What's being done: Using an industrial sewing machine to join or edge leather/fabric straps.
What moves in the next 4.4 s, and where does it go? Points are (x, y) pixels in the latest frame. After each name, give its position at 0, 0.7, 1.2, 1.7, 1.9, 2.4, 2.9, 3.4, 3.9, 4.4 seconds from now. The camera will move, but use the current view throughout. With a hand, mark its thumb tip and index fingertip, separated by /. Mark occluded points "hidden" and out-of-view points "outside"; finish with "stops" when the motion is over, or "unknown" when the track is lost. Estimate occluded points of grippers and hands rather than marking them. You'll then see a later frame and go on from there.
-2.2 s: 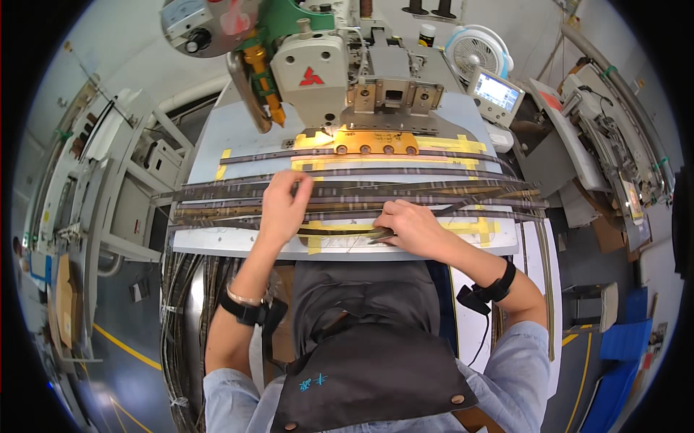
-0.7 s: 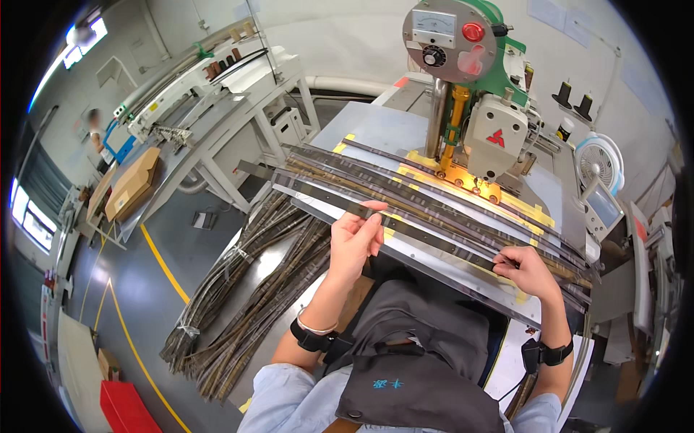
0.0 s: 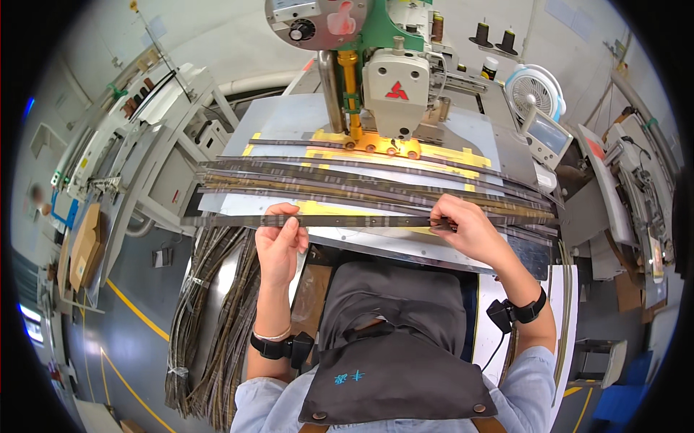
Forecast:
dark olive patterned strap: (380, 221) (345, 261) (116, 359) (224, 309) (251, 295) hidden hidden hidden hidden hidden
small thread snips: (446, 224) (450, 206) hidden hidden hidden hidden hidden hidden hidden hidden
left hand: (292, 218)/(294, 210) (127, 258)/(141, 265) unknown
right hand: (436, 232)/(439, 220) (438, 215)/(438, 200) (423, 217)/(424, 181) (434, 216)/(432, 183) (438, 216)/(432, 183) (440, 214)/(432, 182) (435, 218)/(432, 188) (472, 225)/(470, 197) (463, 209)/(466, 191) (461, 209)/(463, 189)

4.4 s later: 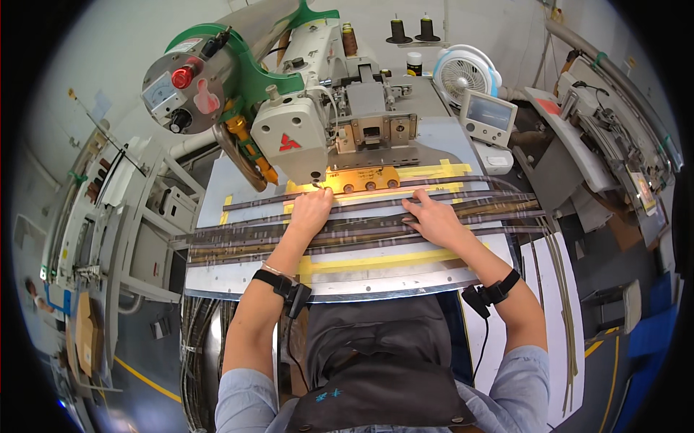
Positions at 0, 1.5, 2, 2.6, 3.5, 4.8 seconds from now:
small thread snips: hidden hidden (417, 203) (409, 207) (417, 210) (404, 223)
left hand: (325, 199)/(328, 194) (328, 239)/(309, 211) (326, 238)/(304, 211) (329, 240)/(303, 212) (305, 240)/(282, 214) (300, 242)/(280, 214)

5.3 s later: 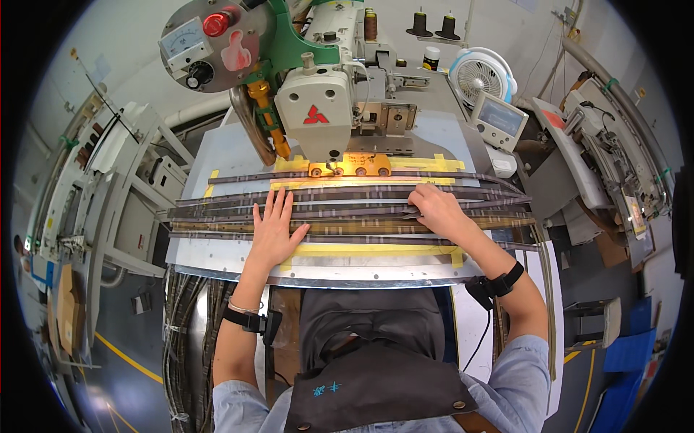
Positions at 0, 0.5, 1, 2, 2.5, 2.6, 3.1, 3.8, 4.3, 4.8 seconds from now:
small thread snips: (413, 213) (414, 211) (411, 206) (316, 176) (319, 214) (339, 212) hidden hidden hidden (427, 205)
left hand: (304, 226)/(288, 193) (305, 228)/(298, 197) (305, 218)/(295, 191) (306, 218)/(288, 188) (295, 219)/(281, 188) (291, 219)/(279, 187) (271, 204)/(262, 181) (257, 197)/(251, 183) (269, 211)/(266, 190) (300, 231)/(286, 191)
right hand: (419, 215)/(417, 203) (422, 208)/(419, 206) (410, 208)/(411, 200) (317, 186)/(320, 179) (318, 216)/(324, 207) (340, 215)/(345, 213) (385, 195)/(389, 191) (368, 195)/(382, 182) (397, 206)/(414, 202) (416, 208)/(429, 194)

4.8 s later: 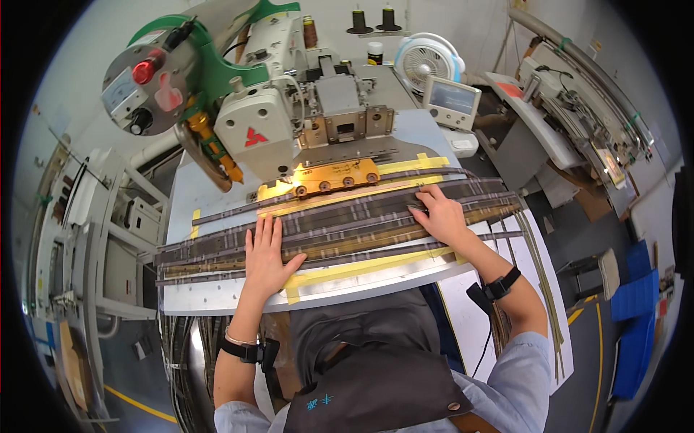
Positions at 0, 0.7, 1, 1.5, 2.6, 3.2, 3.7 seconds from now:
purple-gray patterned strap: (347, 184) (347, 184) (347, 184) (351, 187) (356, 264) (371, 279) (371, 279)
purple-gray patterned strap: (349, 195) (349, 195) (349, 195) (349, 195) (349, 195) (336, 204) (331, 198)
small thread snips: (419, 206) (342, 170) (383, 163) (403, 173) (345, 237) (425, 173) (442, 170)
left hand: (299, 255)/(275, 219) (301, 254)/(277, 221) (299, 252)/(275, 221) (342, 249)/(332, 230) (284, 263)/(301, 273) (278, 260)/(263, 247) (249, 235)/(227, 223)
right hand: (409, 210)/(418, 194) (345, 178)/(346, 166) (384, 172)/(386, 167) (400, 183)/(401, 173) (351, 248)/(341, 240) (419, 187)/(423, 177) (441, 179)/(439, 169)

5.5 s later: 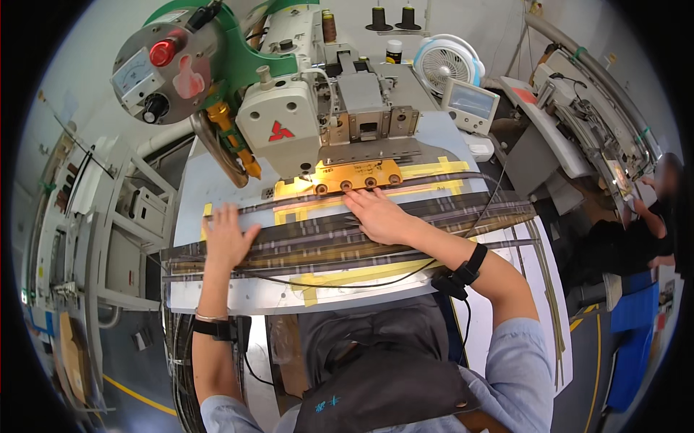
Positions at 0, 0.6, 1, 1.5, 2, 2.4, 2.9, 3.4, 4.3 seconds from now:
purple-gray patterned strap: (374, 285) (374, 285) (374, 285) (413, 251) (394, 262) (336, 267) (330, 269) (368, 271) (387, 276)
purple-gray patterned strap: (363, 192) (379, 190) (334, 205) stops
small thread snips: hidden hidden hidden hidden hidden (388, 245) (395, 241) (390, 262) (381, 278)
left hand: (256, 226)/(232, 205) (322, 230)/(307, 199) (314, 232)/(304, 199) (309, 230)/(301, 201) (289, 280)/(308, 269) (207, 285)/(225, 275) (203, 292)/(216, 282) (283, 302)/(291, 296) (325, 298)/(334, 289)
right hand: (362, 223)/(349, 197) (371, 217)/(360, 195) (420, 205)/(420, 188) (362, 281)/(366, 269) (372, 272)/(368, 261) (372, 257)/(378, 258) (377, 251)/(381, 247) (388, 267)/(372, 260) (382, 284)/(360, 274)

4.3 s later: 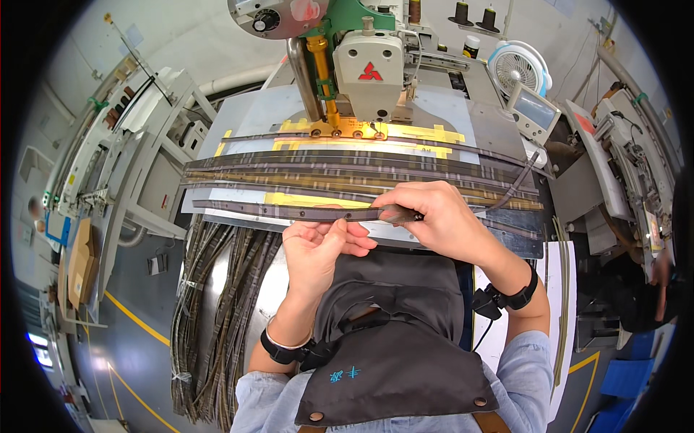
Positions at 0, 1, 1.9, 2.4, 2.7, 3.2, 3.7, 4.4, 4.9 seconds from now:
purple-gray patterned strap: (407, 215) (422, 215) (414, 211) (388, 209) (344, 206) (312, 201) (315, 199) (318, 202) (341, 209)
small thread snips: (400, 214) (414, 210) (406, 208) (395, 206) (390, 198) (391, 193) (396, 193) (397, 193) (402, 204)
left hand: (342, 218)/(353, 213) (358, 220)/(368, 217) (345, 214)/(358, 212) (310, 208)/(330, 214) (260, 201)/(282, 213) (253, 199)/(268, 201) (266, 200)/(278, 205) (259, 202)/(275, 215) (239, 202)/(256, 216)
right hand: (400, 223)/(381, 203) (414, 219)/(393, 202) (402, 217)/(383, 200) (389, 217)/(375, 202) (370, 208)/(375, 205) (373, 202)/(386, 203) (381, 202)/(394, 204) (383, 203)/(395, 203) (390, 218)/(397, 211)

